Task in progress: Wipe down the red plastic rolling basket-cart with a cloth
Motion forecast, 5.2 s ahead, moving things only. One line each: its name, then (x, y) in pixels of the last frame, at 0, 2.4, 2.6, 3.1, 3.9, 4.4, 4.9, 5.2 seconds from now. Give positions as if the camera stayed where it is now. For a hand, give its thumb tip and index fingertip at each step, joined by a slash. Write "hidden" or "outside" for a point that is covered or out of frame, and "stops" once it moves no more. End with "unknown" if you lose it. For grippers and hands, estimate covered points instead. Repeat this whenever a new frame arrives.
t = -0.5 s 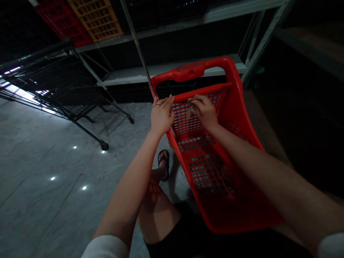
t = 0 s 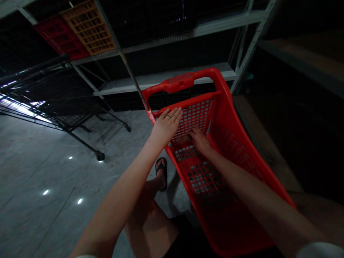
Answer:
red plastic basket-cart: (210, 154) (209, 143) (205, 141) (179, 138) (184, 132) (186, 131) (182, 132) (179, 132)
beige cloth: (188, 138) hidden (182, 164) (211, 157) (198, 151) (185, 150) (151, 142) (217, 159)
left hand: (175, 122)/(182, 112) (179, 125)/(176, 127) (190, 137)/(179, 139) (210, 161)/(199, 157) (200, 152)/(194, 146) (180, 151)/(183, 147) (172, 152)/(173, 144) (212, 161)/(213, 153)

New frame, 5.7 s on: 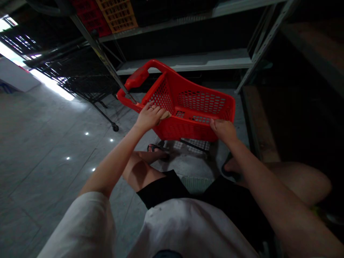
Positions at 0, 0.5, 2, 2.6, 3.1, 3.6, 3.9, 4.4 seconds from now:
red plastic basket-cart: (180, 106) (185, 104) (200, 95) (204, 99) (201, 102) (199, 100) (200, 102) (199, 98)
beige cloth: (166, 115) (168, 109) (202, 113) (181, 89) (177, 95) (228, 98) (193, 95) (201, 95)
left hand: (163, 116)/(166, 116) (166, 109)/(168, 111) (198, 114)/(207, 108) (171, 95)/(180, 85) (169, 99)/(179, 90) (214, 111)/(229, 100) (183, 95)/(193, 85) (218, 108)/(221, 95)
right hand: (210, 121)/(211, 126) (195, 115)/(195, 117) (216, 110)/(215, 105) (215, 113)/(209, 107) (220, 111)/(220, 114) (247, 100)/(244, 102) (252, 96)/(246, 99) (246, 99)/(244, 103)

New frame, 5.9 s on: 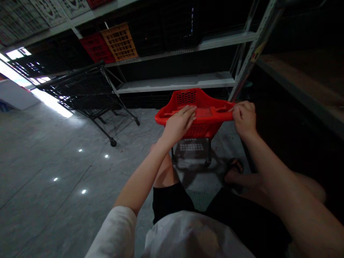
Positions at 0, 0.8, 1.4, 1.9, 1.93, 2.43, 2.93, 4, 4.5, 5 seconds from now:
red plastic basket-cart: (193, 115) (193, 115) (195, 113) (193, 113) (193, 113) (198, 112) (204, 115) (188, 116) (192, 112) (191, 113)
beige cloth: (185, 110) (176, 115) (173, 114) (172, 123) (172, 124) (170, 132) (182, 127) (186, 119) (232, 112) (221, 114)
left hand: (195, 118)/(197, 109) (180, 116)/(184, 109) (176, 118)/(180, 112) (199, 112)/(203, 104) (201, 111)/(205, 103) (174, 115)/(179, 115) (193, 115)/(197, 116) (209, 116)/(210, 106) (212, 91)/(225, 85) unknown
right hand: (233, 108)/(226, 115) (228, 109)/(221, 113) (220, 112)/(216, 111) (226, 107)/(224, 110) (227, 107)/(225, 110) (236, 105)/(232, 107) (250, 103)/(245, 107) (209, 116)/(206, 118) (237, 110)/(246, 99) (225, 121)/(221, 108)

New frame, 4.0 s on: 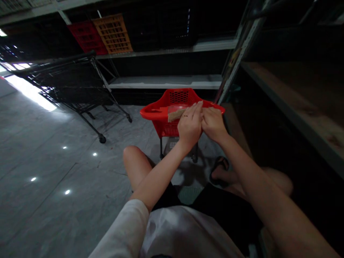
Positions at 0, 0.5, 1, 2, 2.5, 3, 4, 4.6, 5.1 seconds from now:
red plastic basket-cart: (180, 113) (183, 109) (183, 110) (182, 111) (183, 109) (180, 108) (193, 113) (197, 112) (196, 113)
beige cloth: (177, 115) (220, 110) (209, 112) hidden hidden (206, 115) (170, 114) (168, 108) (198, 118)
left hand: (199, 113)/(201, 103) (202, 89)/(215, 84) unknown
right hand: (199, 113)/(196, 115) (224, 109)/(232, 99) (213, 118)/(210, 105) unknown

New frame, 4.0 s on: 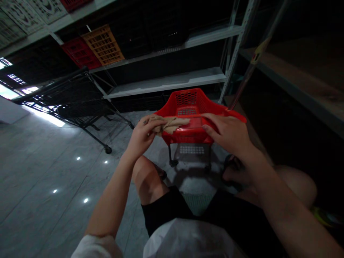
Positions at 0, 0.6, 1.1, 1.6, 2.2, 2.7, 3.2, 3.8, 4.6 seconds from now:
red plastic basket-cart: (191, 118) (196, 116) (195, 117) (190, 128) (188, 133) (188, 130) (185, 127) (183, 125) (181, 127)
beige cloth: (166, 125) (163, 117) (197, 125) (194, 140) (209, 101) (211, 123) (204, 96) (212, 132) hidden
left hand: (156, 129)/(166, 122) (179, 123)/(182, 120) (209, 132)/(206, 128) (195, 145)/(208, 137) (209, 103)/(214, 105) (203, 130)/(220, 135) (202, 96)/(205, 96) (206, 132)/(221, 134) unknown
right hand: (202, 125)/(201, 117) (223, 118)/(222, 111) (228, 110)/(226, 100) (225, 107)/(226, 95) (223, 109)/(225, 92) (221, 101)/(221, 85) (217, 100)/(216, 85) (217, 100)/(216, 84) (214, 97)/(211, 85)

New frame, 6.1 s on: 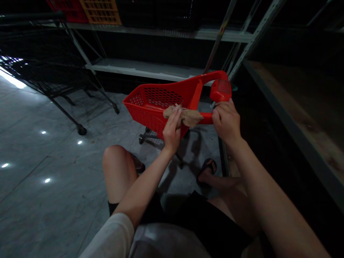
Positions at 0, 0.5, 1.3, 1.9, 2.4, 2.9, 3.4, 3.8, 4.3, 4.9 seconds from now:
red plastic basket-cart: (173, 102) (177, 100) (175, 101) (176, 99) (175, 97) (176, 95) (175, 95) (177, 100) (182, 107) (182, 107)
beige cloth: (184, 116) (186, 116) (180, 135) (187, 114) (176, 127) (173, 123) (188, 105) (174, 123) (167, 118) (172, 120)
left hand: (180, 123)/(186, 111) (183, 128)/(191, 122) (186, 138)/(192, 137) (179, 119)/(185, 112) (172, 130)/(178, 121) (173, 132)/(178, 126) (180, 109)/(189, 101) (171, 125)/(178, 122) (166, 121)/(170, 121) (169, 122)/(174, 120)
right hand: (212, 111)/(204, 112) (213, 105)/(209, 113) (212, 104)/(211, 111) (213, 103)/(211, 112) (212, 101)/(210, 109) (208, 101)/(208, 107) (210, 103)/(210, 110) (218, 107)/(216, 113) (227, 114)/(224, 119) (231, 112)/(226, 118)

